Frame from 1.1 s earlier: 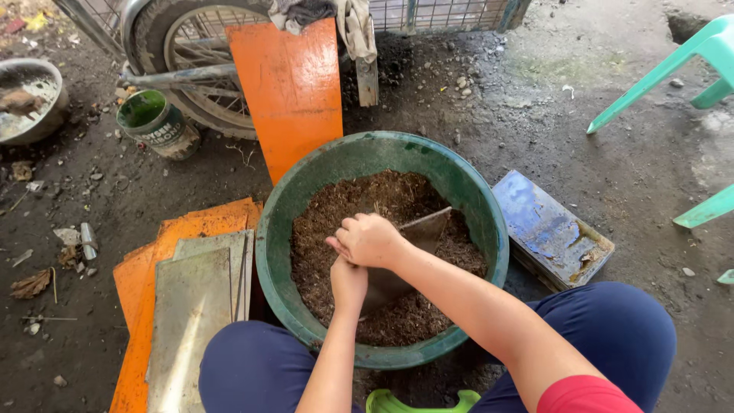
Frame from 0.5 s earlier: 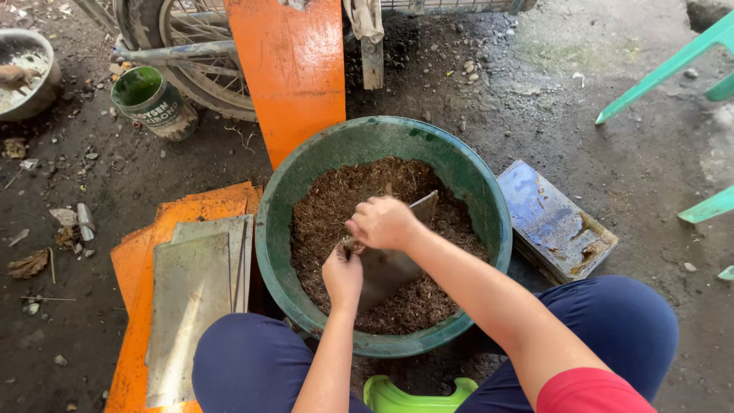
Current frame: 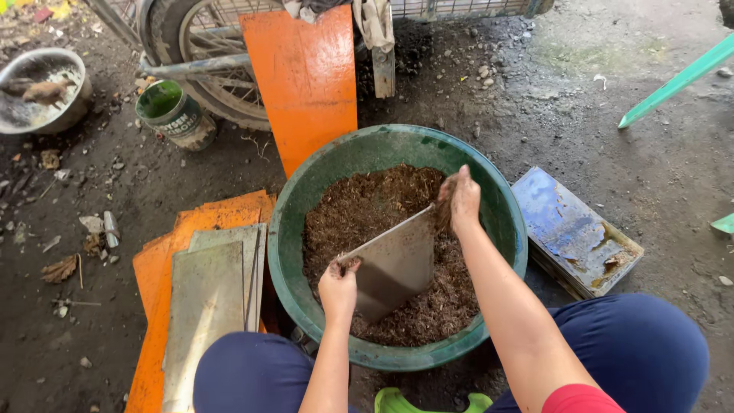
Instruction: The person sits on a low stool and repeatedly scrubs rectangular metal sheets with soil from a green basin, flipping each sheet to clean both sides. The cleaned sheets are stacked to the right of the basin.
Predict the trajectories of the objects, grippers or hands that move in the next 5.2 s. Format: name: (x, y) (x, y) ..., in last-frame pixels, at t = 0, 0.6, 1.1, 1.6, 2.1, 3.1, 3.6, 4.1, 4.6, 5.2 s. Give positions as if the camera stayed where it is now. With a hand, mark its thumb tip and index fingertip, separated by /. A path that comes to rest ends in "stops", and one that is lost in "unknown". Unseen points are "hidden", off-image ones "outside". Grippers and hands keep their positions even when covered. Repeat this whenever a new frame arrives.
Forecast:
rectangular gray metal sheet: (390, 266) (381, 272) (374, 280) (352, 255) (407, 256) (396, 271) (395, 254) (366, 256) (337, 273) (370, 284)
left hand: (353, 265)/(349, 262) (345, 272)/(338, 270) (338, 284)/(330, 283) (299, 271)/(289, 271) (372, 268)/(363, 258) (370, 287)/(366, 275) (351, 275)/(343, 262) (334, 251)/(310, 244) (308, 282)/(303, 262) (332, 274)/(319, 268)
right hand: (465, 163)/(446, 182) (433, 235)/(420, 248) (429, 250)/(418, 264) (428, 229)/(427, 251) (448, 189)/(440, 196) (397, 202)/(395, 192) (449, 219)/(448, 244) (416, 255)/(414, 264) (424, 304)/(418, 266) (398, 267)/(413, 243)

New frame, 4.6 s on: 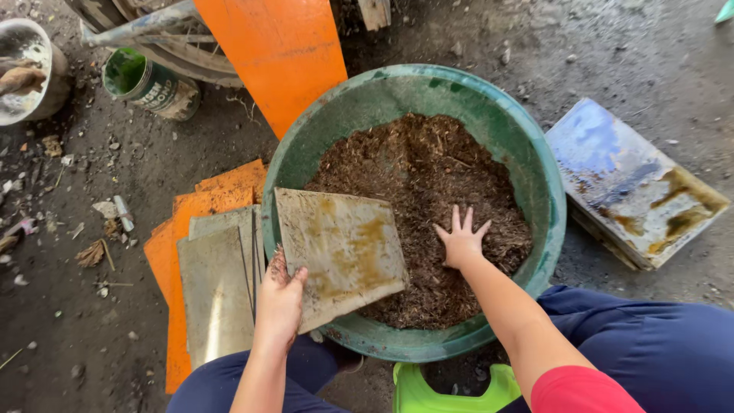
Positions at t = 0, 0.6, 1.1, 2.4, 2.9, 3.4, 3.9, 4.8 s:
rectangular gray metal sheet: (337, 255) (378, 257) (367, 272) (381, 258) (369, 254) (366, 264) (368, 270) (410, 292)
handful of brown soil: hidden (421, 218) (406, 237) (341, 236) (386, 254) (420, 258) (478, 210) hidden
left hand: (305, 269)/(298, 246) (333, 253)/(323, 243) (337, 269)/(322, 257) (329, 259)/(330, 241) (294, 245)/(322, 236) (328, 259)/(330, 257) (317, 288)/(316, 277) (372, 317)/(364, 307)
right hand: (445, 266)/(436, 224) (409, 237)/(427, 203) (396, 234)/(403, 223) (331, 242)/(334, 219) (371, 253)/(375, 248) (411, 267)/(414, 255) (479, 208)/(466, 198) (465, 231)/(464, 215)

